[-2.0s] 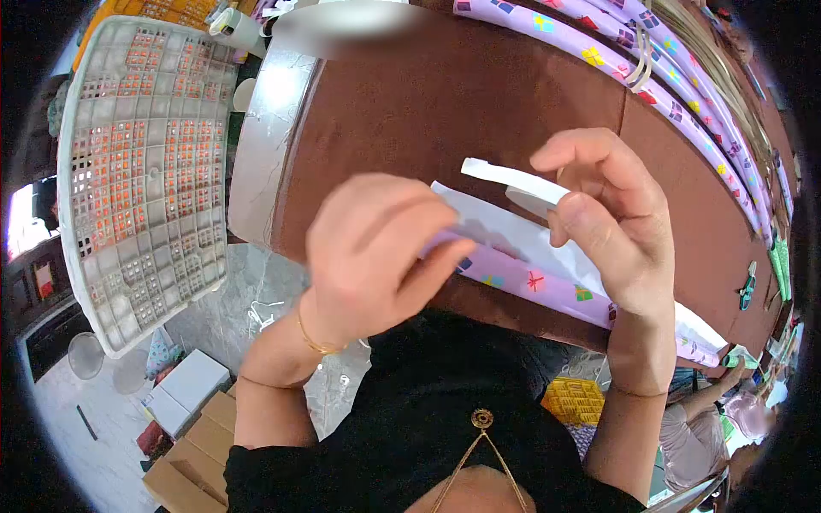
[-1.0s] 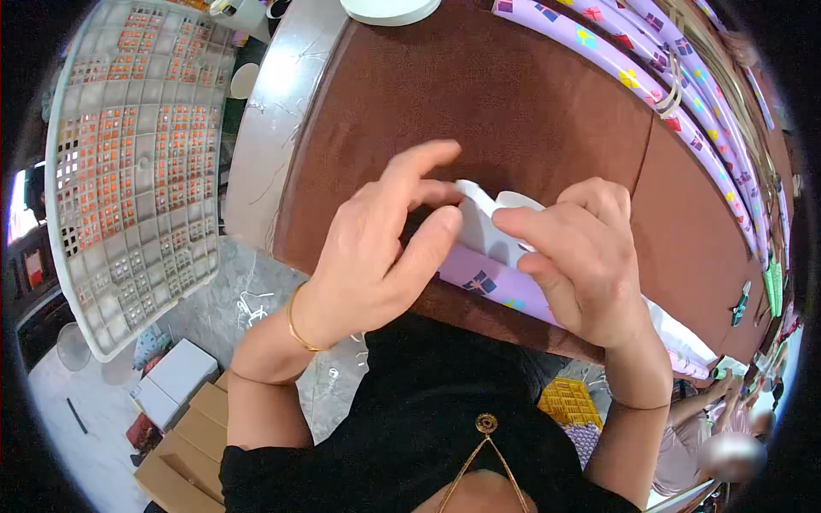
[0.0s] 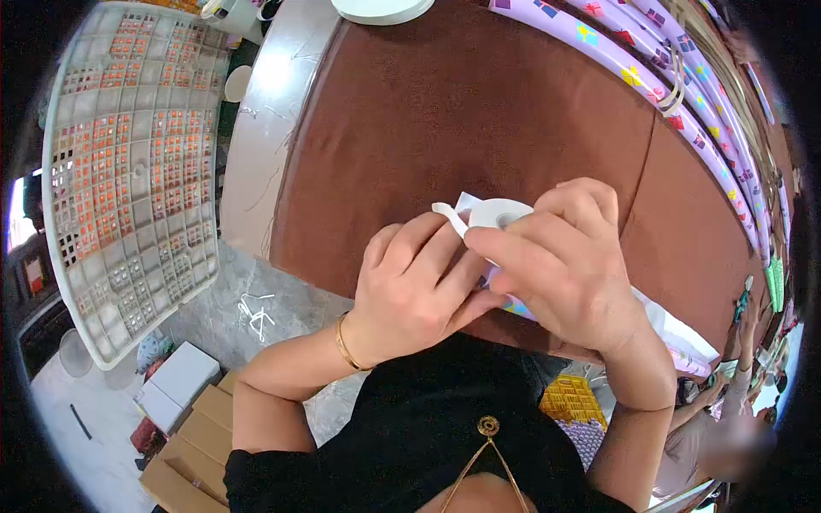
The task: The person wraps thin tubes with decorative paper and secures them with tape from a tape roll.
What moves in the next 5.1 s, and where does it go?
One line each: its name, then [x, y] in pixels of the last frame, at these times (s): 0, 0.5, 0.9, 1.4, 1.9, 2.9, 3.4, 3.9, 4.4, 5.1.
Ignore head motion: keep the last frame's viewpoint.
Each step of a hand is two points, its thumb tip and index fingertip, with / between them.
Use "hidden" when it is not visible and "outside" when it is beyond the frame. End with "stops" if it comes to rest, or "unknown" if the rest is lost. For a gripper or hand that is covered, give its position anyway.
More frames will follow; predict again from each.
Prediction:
small white tape roll: [504, 221] [521, 217] [525, 216] [528, 215] [602, 262] [613, 274] [609, 273] hidden hidden hidden
tube in purple gift-print paper with loose white flap: [584, 318] [578, 302] [579, 298] [580, 296] [593, 295] [604, 294] [603, 296] [599, 306] [593, 318] [599, 327]
left hand: [491, 290]/[478, 244] [497, 288]/[480, 237] [496, 287]/[475, 237] [496, 288]/[475, 235] [500, 294]/[470, 236] [496, 290]/[474, 233] [498, 288]/[473, 233] [492, 291]/[481, 234] [521, 318]/[508, 241] [500, 290]/[476, 215]
right hand: [490, 288]/[481, 239] [500, 276]/[489, 224] [500, 269]/[490, 217] [503, 269]/[494, 219] [570, 311]/[568, 248] [581, 315]/[581, 255] [602, 296]/[589, 254] [592, 289]/[576, 250] stops

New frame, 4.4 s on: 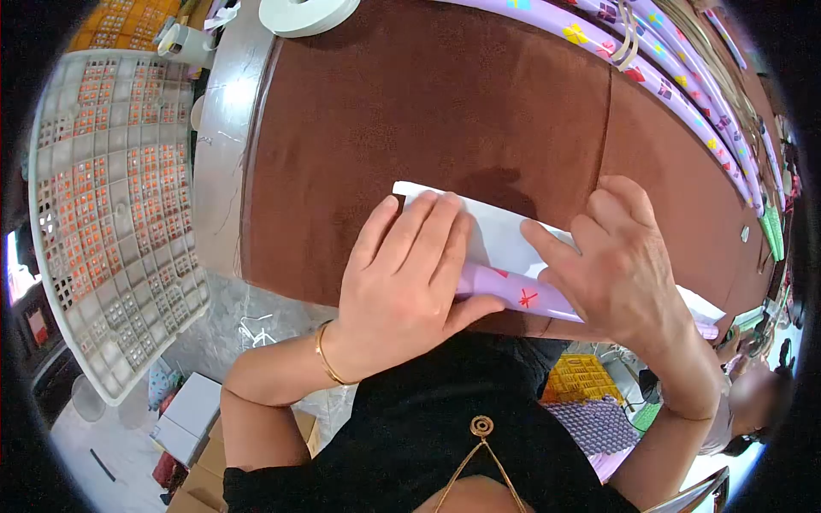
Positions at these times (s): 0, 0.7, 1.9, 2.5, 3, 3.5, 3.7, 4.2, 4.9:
small white tape roll: hidden hidden hidden hidden hidden hidden hidden [641, 287] [617, 295]
tube in purple gift-print paper with loose white flap: [562, 294] [562, 299] [578, 299] [592, 294] [592, 295] [589, 297] [586, 296] [572, 303] [544, 298]
left hand: [492, 303]/[463, 225] [462, 277]/[421, 203] [529, 310]/[520, 235] [534, 308]/[519, 234] [534, 308]/[517, 232] [527, 311]/[519, 237] [544, 333]/[551, 254] [513, 324]/[527, 244] [458, 315]/[465, 245]
right hand: [559, 271]/[538, 229] [562, 268]/[541, 230] [582, 297]/[573, 230] [646, 289]/[628, 259] [643, 285]/[624, 256] [643, 288]/[625, 256] [643, 288]/[624, 256] [632, 292]/[639, 265] [600, 323]/[629, 296]

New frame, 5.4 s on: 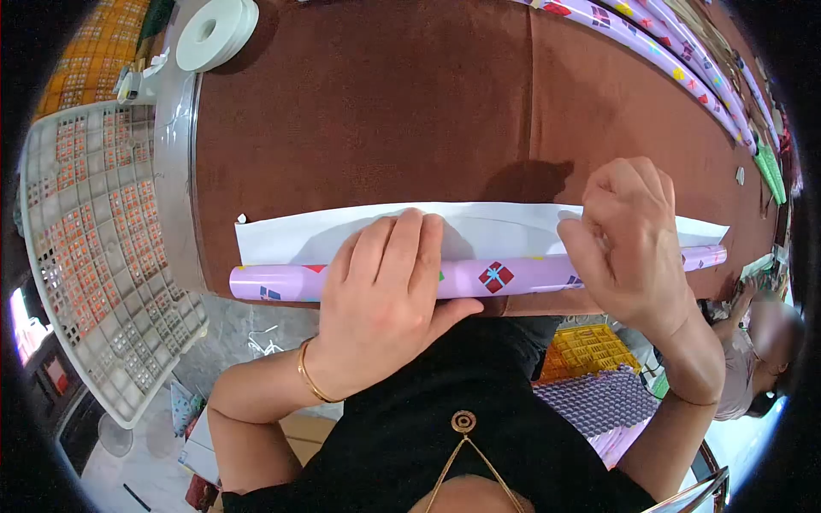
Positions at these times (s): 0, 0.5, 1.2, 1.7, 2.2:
small white tape roll: [591, 236] [587, 214] [585, 212] [587, 211] [682, 232]
tube in purple gift-print paper with loose white flap: [488, 269] [491, 265] [500, 266] [502, 265] [507, 263]
left hand: [462, 306]/[433, 223] [477, 311]/[455, 227] [508, 311]/[489, 220] [514, 305]/[515, 215] [508, 305]/[526, 216]
right hand: [570, 232]/[598, 232] [576, 216]/[602, 203] [573, 205]/[600, 197] [572, 204]/[607, 200] [662, 230]/[682, 231]

